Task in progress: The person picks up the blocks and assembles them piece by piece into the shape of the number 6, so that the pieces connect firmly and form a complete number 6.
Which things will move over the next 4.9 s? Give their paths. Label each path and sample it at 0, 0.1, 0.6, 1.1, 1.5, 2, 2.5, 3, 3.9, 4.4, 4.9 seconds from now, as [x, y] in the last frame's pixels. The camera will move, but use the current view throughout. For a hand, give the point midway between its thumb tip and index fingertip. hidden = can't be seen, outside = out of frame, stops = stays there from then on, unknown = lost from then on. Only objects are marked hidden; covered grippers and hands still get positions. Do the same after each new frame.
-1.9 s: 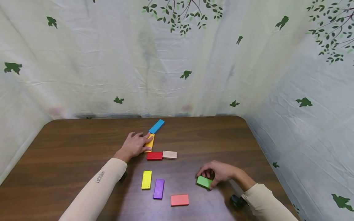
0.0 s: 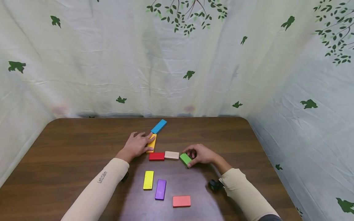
right hand: [180, 159] [179, 159] [179, 159] [179, 159] [179, 159] [180, 161] [175, 176] [173, 192] [174, 201] stops

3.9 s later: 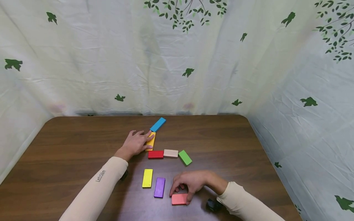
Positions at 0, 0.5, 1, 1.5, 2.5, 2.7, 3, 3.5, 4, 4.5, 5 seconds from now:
salmon pink block: [180, 199] [181, 199] [180, 198] [182, 192] [190, 182] [191, 180] [192, 179] [192, 179] [192, 177] [190, 175] [189, 174]
right hand: [173, 199] [174, 199] [174, 198] [177, 191] [186, 182] [188, 180] [189, 179] [185, 179] [183, 178] stops

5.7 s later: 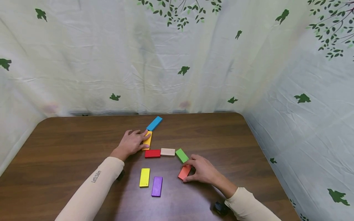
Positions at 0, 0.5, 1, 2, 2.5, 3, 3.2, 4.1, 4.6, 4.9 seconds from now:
purple block: [157, 186] [157, 186] [157, 186] [158, 185] [162, 184] [165, 181] [165, 181] [165, 181] [168, 182] [169, 182]
right hand: [178, 175] [169, 175] [152, 182] [151, 186] [155, 185] [159, 182] stops

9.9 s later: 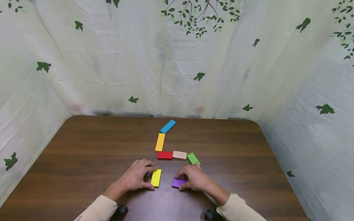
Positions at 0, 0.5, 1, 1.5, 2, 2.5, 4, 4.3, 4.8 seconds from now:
bright yellow block: [156, 178] [155, 178] [153, 173] [150, 167] [150, 163] [152, 161] stops
left hand: [152, 179] [152, 178] [148, 174] [145, 168] [145, 164] [146, 161] [149, 159] [150, 157] [152, 153]

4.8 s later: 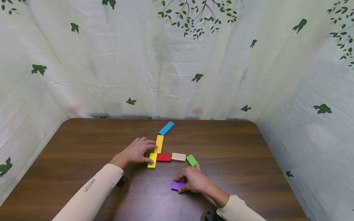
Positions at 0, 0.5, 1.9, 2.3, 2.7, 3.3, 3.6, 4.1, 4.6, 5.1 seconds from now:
purple block: [179, 186] [179, 186] [180, 186] [179, 185] [174, 184] [165, 181] [161, 179] [157, 178] [154, 177] [153, 177]
right hand: [172, 187] [172, 186] [172, 186] [171, 185] [166, 183] [157, 181] [153, 180] [149, 178] [146, 177] [144, 177]

